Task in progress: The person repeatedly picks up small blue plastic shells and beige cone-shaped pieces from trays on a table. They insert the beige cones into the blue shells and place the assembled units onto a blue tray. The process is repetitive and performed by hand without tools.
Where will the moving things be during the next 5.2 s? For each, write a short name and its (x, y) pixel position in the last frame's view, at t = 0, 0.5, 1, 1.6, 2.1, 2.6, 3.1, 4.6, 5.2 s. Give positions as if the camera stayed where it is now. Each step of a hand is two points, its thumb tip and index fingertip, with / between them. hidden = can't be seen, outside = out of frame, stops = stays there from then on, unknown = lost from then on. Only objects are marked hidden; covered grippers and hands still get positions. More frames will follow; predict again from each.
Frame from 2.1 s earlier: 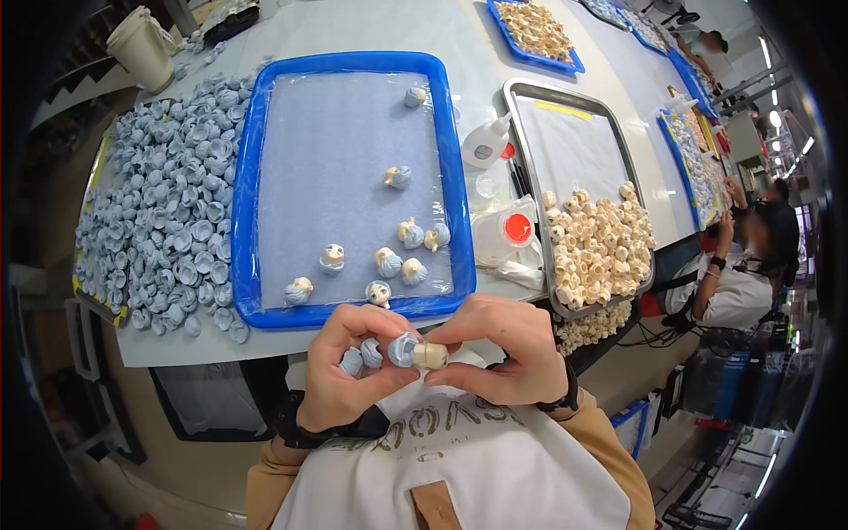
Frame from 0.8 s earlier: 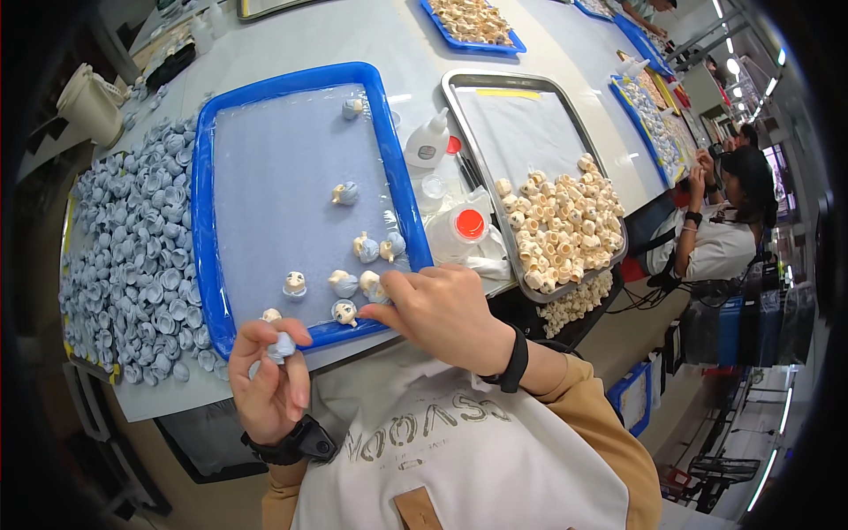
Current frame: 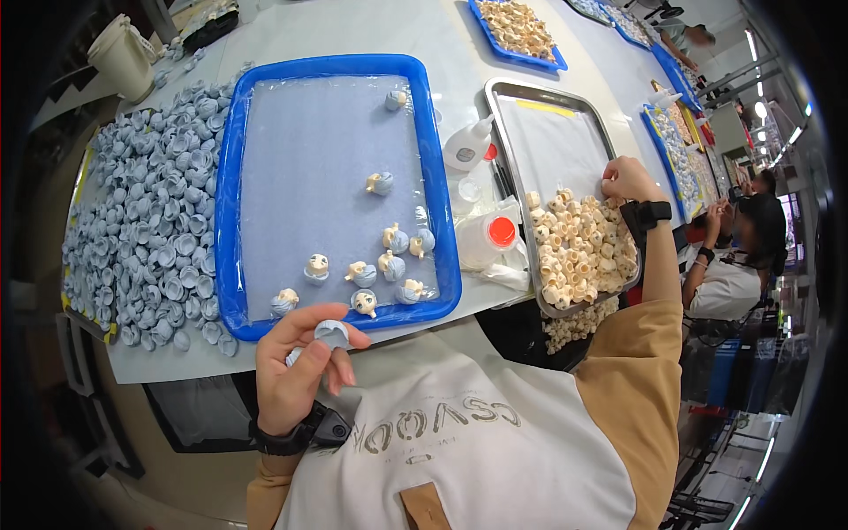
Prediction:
beige doll head: (610, 193) (426, 373) (421, 378) (424, 352) (519, 236) (494, 299) (403, 376) (427, 249) (427, 249)
blue plastic shell: (331, 335) (402, 386) (401, 388) (390, 380) (381, 360) (378, 353) (386, 373) (430, 259) (430, 259)
blue plastic shell: (295, 358) (351, 386) (352, 386) (345, 378) (336, 367) (329, 361) (338, 374) (343, 334) (388, 366)
left hand: (320, 340)/(338, 304) (403, 412)/(406, 365) (400, 409)/(403, 370) (386, 399)/(392, 357) (378, 376)/(378, 338) (371, 370)/(370, 327) (397, 395)/(384, 356) (335, 345)/(348, 296) (381, 380)/(401, 353)
right hand: (608, 187)/(609, 181) (435, 391)/(423, 367) (426, 390)/(408, 367) (439, 367)/(424, 339) (518, 241)/(515, 221) (497, 314)/(502, 286) (425, 383)/(405, 359) (593, 207)/(590, 190) (580, 222)/(584, 205)

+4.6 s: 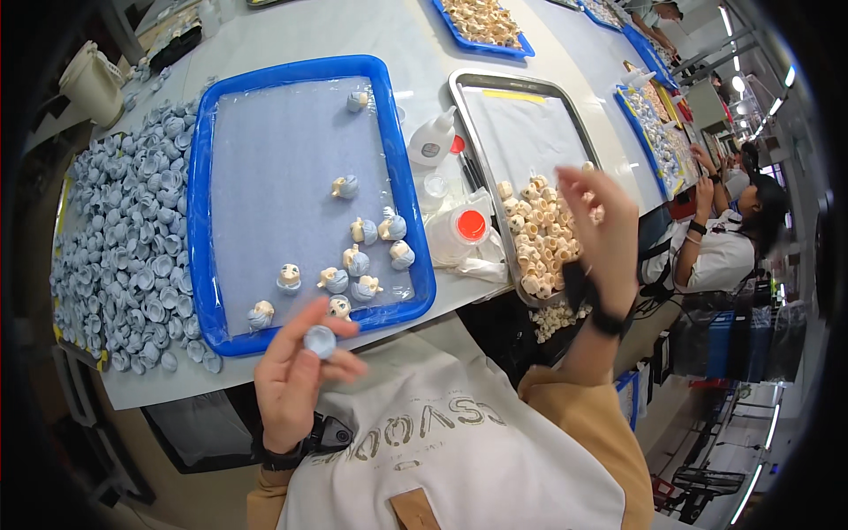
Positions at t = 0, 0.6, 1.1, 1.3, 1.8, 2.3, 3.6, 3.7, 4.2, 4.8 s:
beige doll head: hidden (556, 191) (529, 204) (517, 210) (486, 227) (493, 228) (387, 327) (418, 297) (403, 269) (403, 269)
blue plastic shell: (319, 342) (368, 371) (367, 363) (366, 359) (365, 351) (362, 349) (386, 338) (414, 305) (406, 279) (406, 279)
left hand: (312, 354)/(322, 303) (362, 386)/(380, 357) (386, 406)/(400, 385) (388, 400)/(403, 387) (353, 365)/(363, 329) (354, 366)/(354, 327) (353, 400)/(315, 317) (293, 438)/(207, 369) (182, 363)/(126, 349) (149, 370)/(142, 370)
right hand: (569, 192)/(564, 174) (556, 209)/(559, 191) (398, 409)/(379, 391) (412, 401)/(389, 386) (489, 235)/(490, 211) (497, 237)/(506, 224) (389, 352)/(381, 310) (415, 320)/(413, 285) (426, 295)/(405, 253) (646, 159)/(647, 149)

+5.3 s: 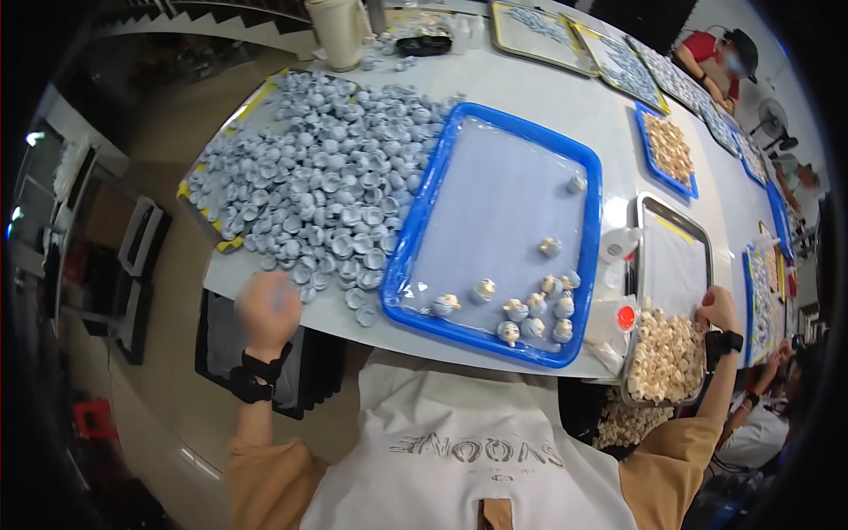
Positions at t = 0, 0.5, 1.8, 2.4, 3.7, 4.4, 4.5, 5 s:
beige doll head: hidden (669, 398) (636, 323) (624, 343) (535, 339) (563, 336) stops
blue plastic shell: hidden (244, 312) (477, 357) (488, 351) (531, 344) (557, 338) stops
beige doll head: hidden hidden hidden hidden hidden (680, 312) (680, 316) (698, 306)
blue plastic shell: hidden hidden hidden (465, 348) (406, 308) (474, 352) (481, 361) (492, 367)
left hand: (288, 289)/(279, 285) (236, 291)/(236, 300) (475, 355)/(501, 355) (484, 359)/(498, 341) (388, 308)/(409, 288) (458, 340)/(487, 342) (467, 341)/(492, 353) (482, 360)/(503, 357)
right hand: (702, 310)/(707, 303) (662, 419)/(678, 399) (635, 329)/(638, 308) (615, 357)/(632, 337) (533, 355)/(548, 323) (679, 314)/(683, 311) (676, 322)/(681, 315) (695, 309)/(697, 295)

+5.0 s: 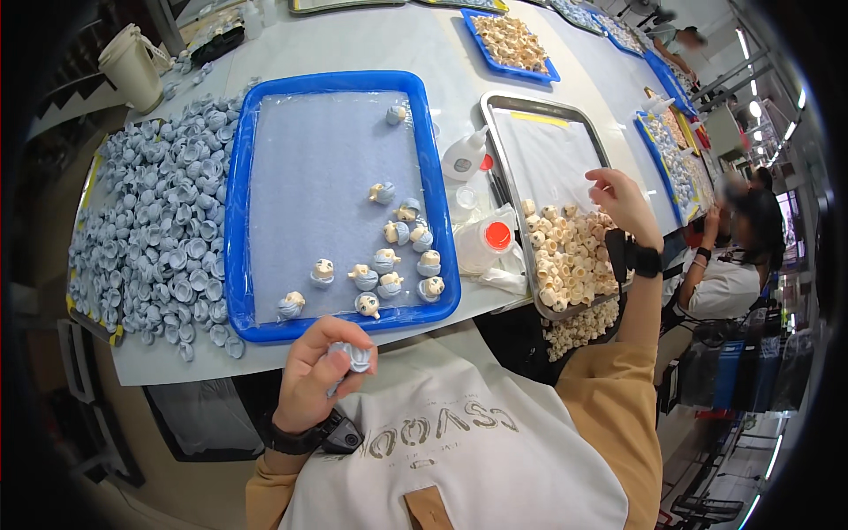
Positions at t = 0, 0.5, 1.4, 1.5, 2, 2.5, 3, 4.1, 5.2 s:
beige doll head: (595, 189) (390, 342) (516, 236) (511, 234) (510, 239) (423, 352) (404, 351) (253, 120) (253, 120)
blue plastic shell: (355, 356) (376, 368) (380, 353) (382, 353) (382, 343) (394, 348) (399, 361) (249, 123) (249, 123)
blue plastic shell: hidden hidden hidden hidden hidden hidden hidden (334, 314) (334, 339)
left hand: (338, 354)/(365, 339) (364, 356)/(398, 349) (368, 360)/(387, 333) (361, 357)/(390, 336) (374, 360)/(391, 322) (387, 358)/(382, 335) (392, 350)/(388, 300) (333, 273)/(367, 272) (350, 346)/(356, 332)
right hand: (593, 193)/(589, 179) (406, 361)/(397, 348) (509, 240)/(530, 224) (500, 241)/(521, 225) (499, 251)/(522, 234) (418, 383)/(431, 339) (401, 381)/(403, 341) (580, 242)/(588, 200) (612, 186)/(611, 187)

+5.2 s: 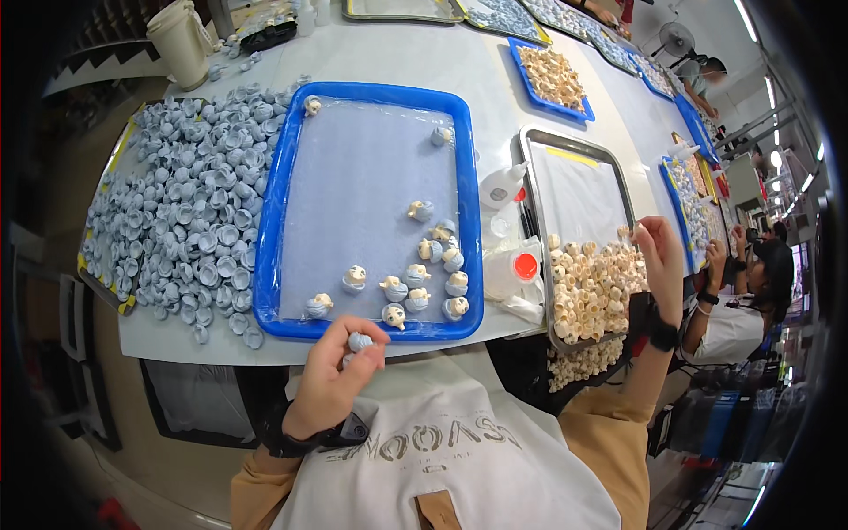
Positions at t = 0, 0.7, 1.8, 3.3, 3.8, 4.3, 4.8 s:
beige doll head: (636, 236) (564, 272) (484, 343) (417, 357) (356, 283) (292, 196) (292, 196)
blue plastic shell: (359, 342) (344, 350) (391, 344) (412, 364) (301, 194) stops
beige doll head: hidden hidden hidden hidden (627, 232) (574, 272) (413, 364)
blue plastic shell: hidden hidden hidden hidden (378, 333) (412, 373) (386, 360)
blue plastic shell: hidden (335, 369) hidden hidden (359, 368) hidden hidden
left hand: (374, 351)/(382, 338) (364, 352)/(342, 323) (370, 305)/(401, 326) (400, 351)/(406, 366) (380, 330)/(410, 292) (422, 376)/(447, 373) (396, 371)/(418, 359)
right hand: (637, 232)/(636, 233) (559, 285)/(564, 263) (476, 362)/(491, 330) (414, 379)/(421, 346) (632, 224)/(638, 208) (533, 360)/(542, 336) (410, 394)/(411, 372)

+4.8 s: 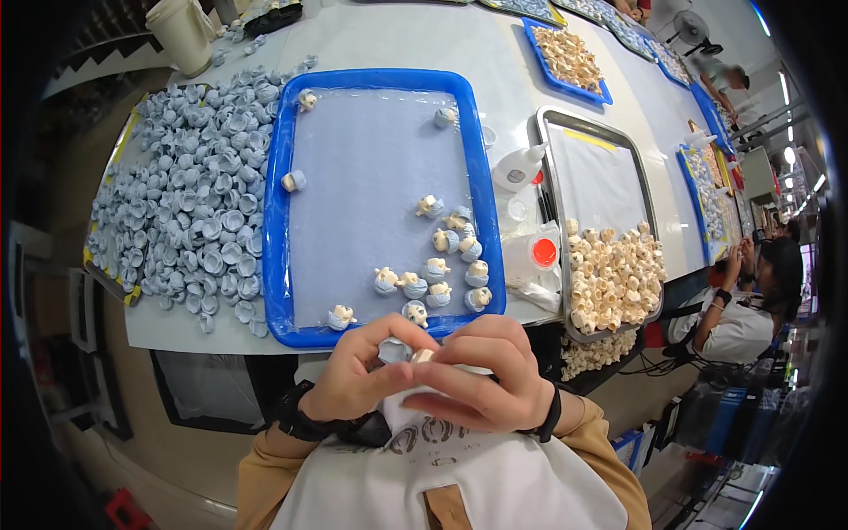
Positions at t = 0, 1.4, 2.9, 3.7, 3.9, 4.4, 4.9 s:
beige doll head: (423, 358) (550, 254) (554, 259) (449, 352) (447, 346) (405, 292) (303, 112)
blue plastic shell: (394, 352) (425, 350) (435, 343) (440, 358) (439, 349) (405, 308) (297, 109)
left hand: (404, 366)/(428, 350) (416, 355)/(449, 336) (418, 363)/(434, 322) (410, 354)/(429, 344) (421, 349)/(430, 335) (376, 311)/(409, 311) (403, 324)/(429, 304)
right hand: (419, 389)/(420, 367) (556, 261)/(556, 245) (557, 271)/(563, 252) (451, 375)/(442, 339) (435, 363)/(442, 321) (491, 365)/(525, 270) (644, 223)/(645, 217)

